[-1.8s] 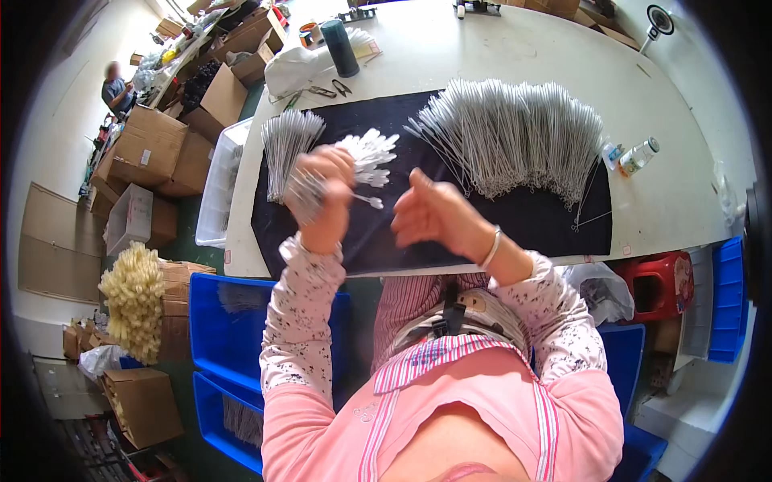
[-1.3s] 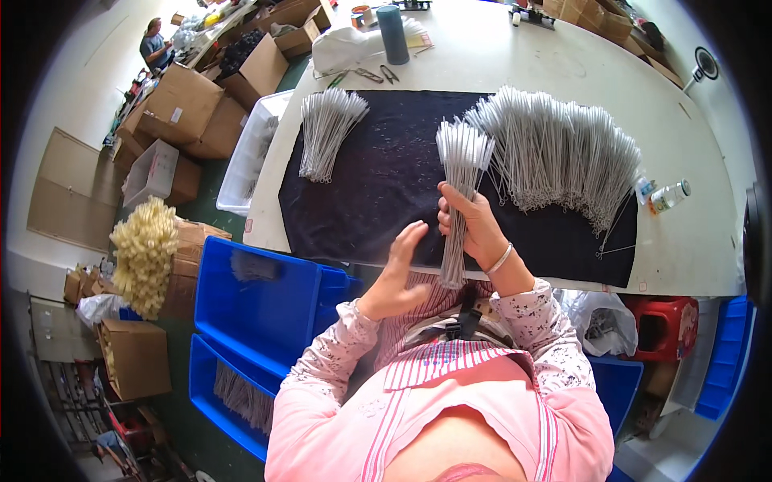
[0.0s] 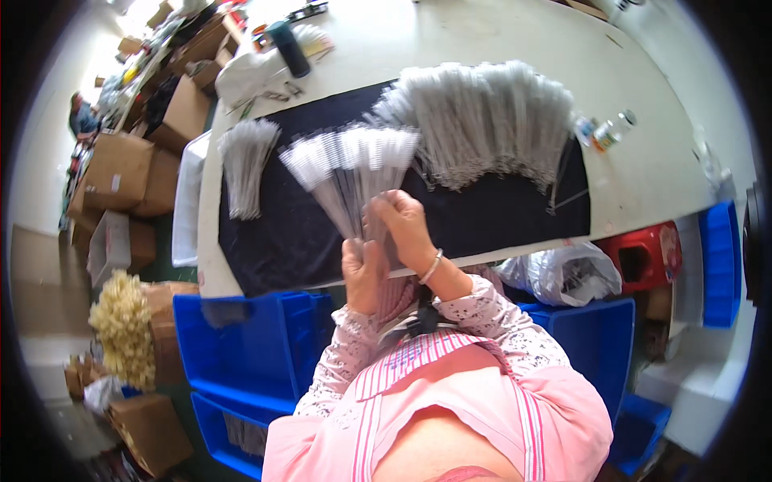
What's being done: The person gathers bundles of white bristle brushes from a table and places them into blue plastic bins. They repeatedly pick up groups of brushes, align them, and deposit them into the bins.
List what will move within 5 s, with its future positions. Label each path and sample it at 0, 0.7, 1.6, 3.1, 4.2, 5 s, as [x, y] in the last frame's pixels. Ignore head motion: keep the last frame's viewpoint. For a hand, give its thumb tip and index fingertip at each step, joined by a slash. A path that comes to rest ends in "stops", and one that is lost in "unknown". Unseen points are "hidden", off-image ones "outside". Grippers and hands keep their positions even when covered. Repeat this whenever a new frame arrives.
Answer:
bundle of white bristle brushes: [356, 187] [363, 194] [374, 197] [390, 200] [409, 201] [404, 194]
left hand: [371, 241]/[369, 248] [395, 251]/[386, 248] [405, 250]/[387, 240] [378, 250]/[394, 261] [390, 251]/[393, 258] [398, 253]/[402, 257]
right hand: [376, 199]/[374, 203] [376, 207]/[377, 216] [393, 198]/[386, 207] [390, 202]/[389, 201] stops

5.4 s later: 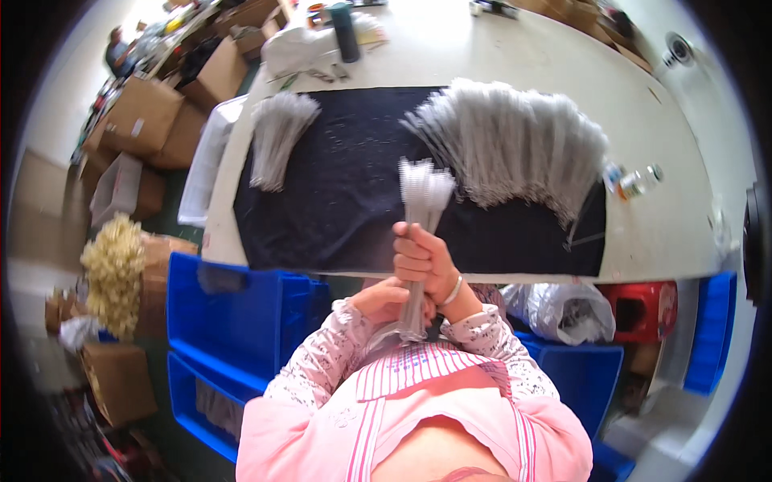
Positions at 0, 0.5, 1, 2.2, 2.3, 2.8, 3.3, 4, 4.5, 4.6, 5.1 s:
bundle of white bristle brushes: [421, 223] [338, 155] [278, 136] [272, 113] [255, 113] [238, 212] [218, 329] [221, 312] [224, 298] [223, 304] hidden
bundle of white bristle brushes: [277, 139] [277, 139] [277, 137] [273, 113] [256, 112] [236, 213] [215, 330] [219, 311] [222, 298] [222, 304] [224, 310]
left hand: [411, 297]/[428, 303] [345, 221]/[346, 244] [276, 150]/[262, 156] [276, 152]/[263, 146] [283, 142]/[259, 144] [275, 226]/[263, 208] [244, 327]/[246, 325] [235, 301]/[234, 306] [244, 291]/[227, 311] [244, 294]/[230, 315] [237, 292]/[226, 297]
right hand: [414, 224]/[396, 230] [375, 169]/[339, 193] [305, 136]/[304, 146] [281, 120]/[266, 140] [281, 103]/[265, 125] [243, 200]/[247, 200] [223, 275]/[215, 257] [219, 259]/[204, 254] [224, 256]/[207, 252] [223, 259]/[206, 254] [219, 262]/[210, 258]

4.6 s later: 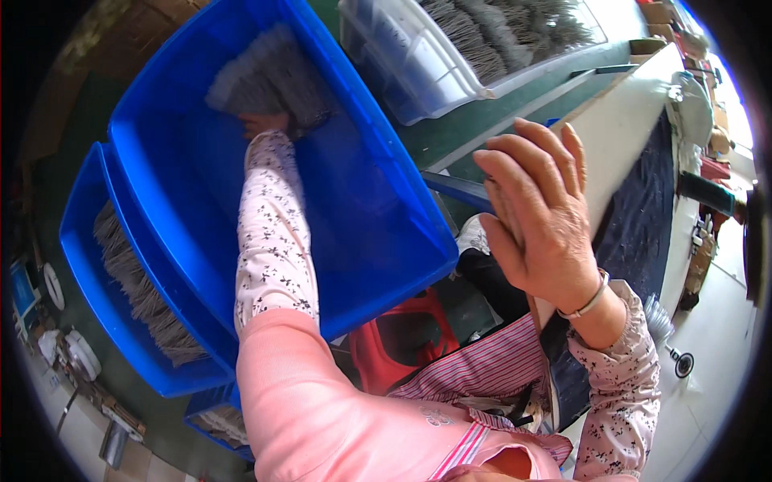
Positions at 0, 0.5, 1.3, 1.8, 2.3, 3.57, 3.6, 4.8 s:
bundle of white bristle brushes: [245, 96] [240, 106] [250, 118] stops
left hand: [290, 112]/[240, 117] [281, 99]/[259, 89] [437, 351]/[437, 335] [536, 391]/[547, 384] [566, 416]/[575, 413] [616, 344]/[616, 324] [617, 343]/[617, 323] [629, 335]/[627, 332]
right hand: [499, 216]/[488, 155] [486, 211]/[481, 171] [530, 334]/[528, 307] unknown

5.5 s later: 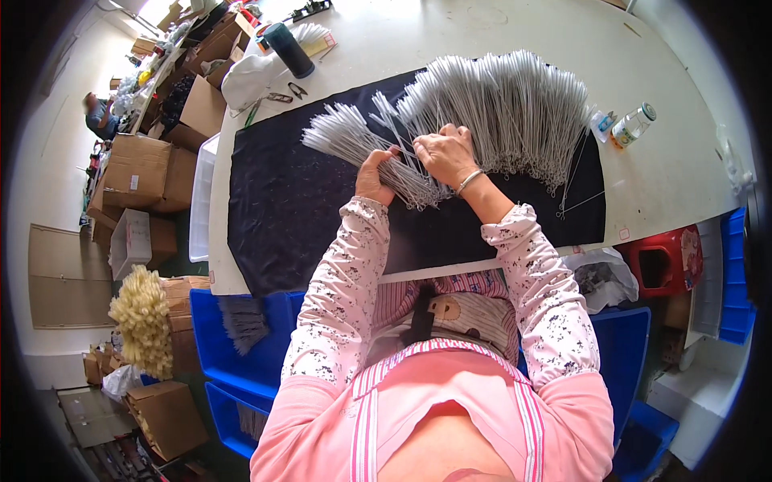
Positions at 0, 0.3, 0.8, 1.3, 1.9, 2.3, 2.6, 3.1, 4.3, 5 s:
bundle of white bristle brushes: [368, 153] [369, 158] [332, 169] [301, 200] [293, 219] [309, 214] [376, 246] [379, 281] [359, 222] [332, 230]
single white bristle brush: hidden hidden hidden hidden [364, 240] [508, 249] [406, 199] hidden hidden hidden
left hand: [386, 153]/[387, 151] [393, 156]/[394, 153] [357, 166]/[354, 162] [306, 190]/[300, 178] [287, 216]/[287, 197] [322, 229]/[331, 202] [390, 281]/[404, 255] [386, 302]/[399, 307] [360, 190]/[333, 155] [346, 212]/[337, 194]
right hand: [419, 145]/[420, 146] [401, 165]/[407, 171] [415, 181]/[413, 174] [377, 170]/[370, 187] [408, 246]/[414, 242] [533, 181]/[525, 194] [393, 164]/[394, 166] [379, 276]/[373, 268] [271, 216]/[286, 196] [279, 209]/[274, 179]

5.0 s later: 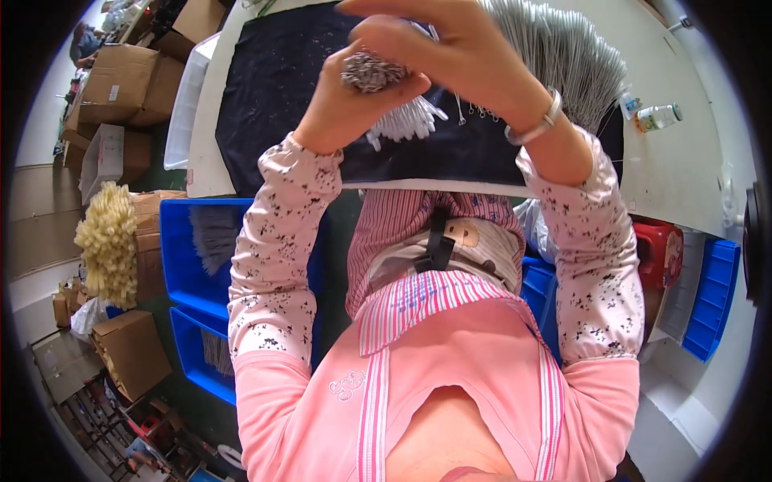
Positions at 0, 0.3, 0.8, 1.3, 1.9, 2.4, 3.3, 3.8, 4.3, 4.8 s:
bundle of white bristle brushes: [392, 99] [389, 78] [457, 40] [392, 55] [364, 84] [382, 92] [405, 100] [416, 99] [407, 103] [407, 100]
left hand: [416, 83]/[411, 59] [449, 175]/[463, 171] [403, 222]/[387, 139] [418, 187]/[415, 162] [408, 192]/[396, 170] [407, 195]/[396, 172] [416, 200]/[402, 178] [402, 178]/[400, 165] [391, 176]/[399, 173] [391, 178]/[397, 168]
right hand: [368, 33]/[351, 13] [466, 84]/[411, 128] [393, 132]/[389, 119] [412, 110]/[398, 97] [400, 118]/[402, 108] [401, 117]/[401, 122] [406, 127]/[395, 112] [419, 121]/[410, 113] [426, 120]/[416, 115] [434, 122]/[427, 114]

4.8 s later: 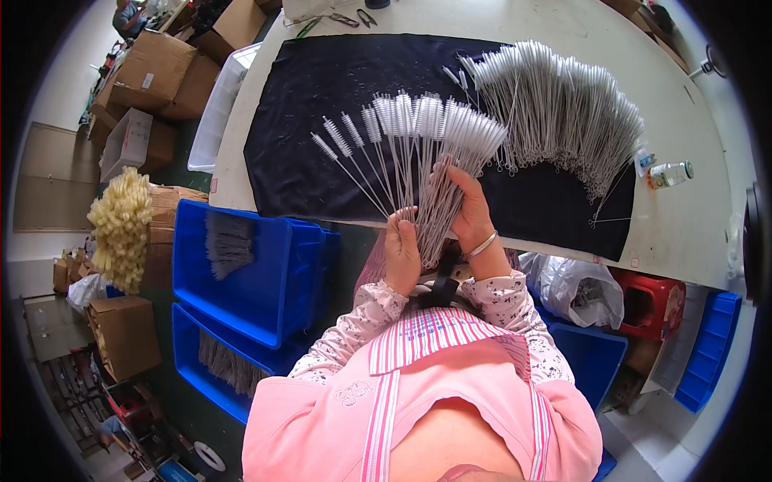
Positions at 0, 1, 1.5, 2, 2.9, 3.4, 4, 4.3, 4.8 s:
bundle of white bristle brushes: [428, 166] [449, 178] [475, 185] [316, 54] [332, 64] stops
bundle of white bristle brushes: hidden hidden hidden hidden hidden [497, 104] [508, 99] [492, 94] [482, 97]
left hand: [406, 221]/[412, 211] [453, 260]/[451, 240] [444, 273]/[465, 256] [321, 103]/[294, 100] [416, 69]/[383, 79] [505, 99]/[492, 100] [521, 107]/[516, 108] [507, 95]/[506, 95] [500, 97]/[496, 94]
right hand: [452, 171]/[446, 163] [459, 168]/[418, 163] [455, 194]/[407, 176] [505, 123]/[519, 95] [527, 122]/[530, 102] [525, 119]/[537, 92] [536, 117]/[541, 92] [531, 116]/[525, 96] [509, 119]/[505, 111]

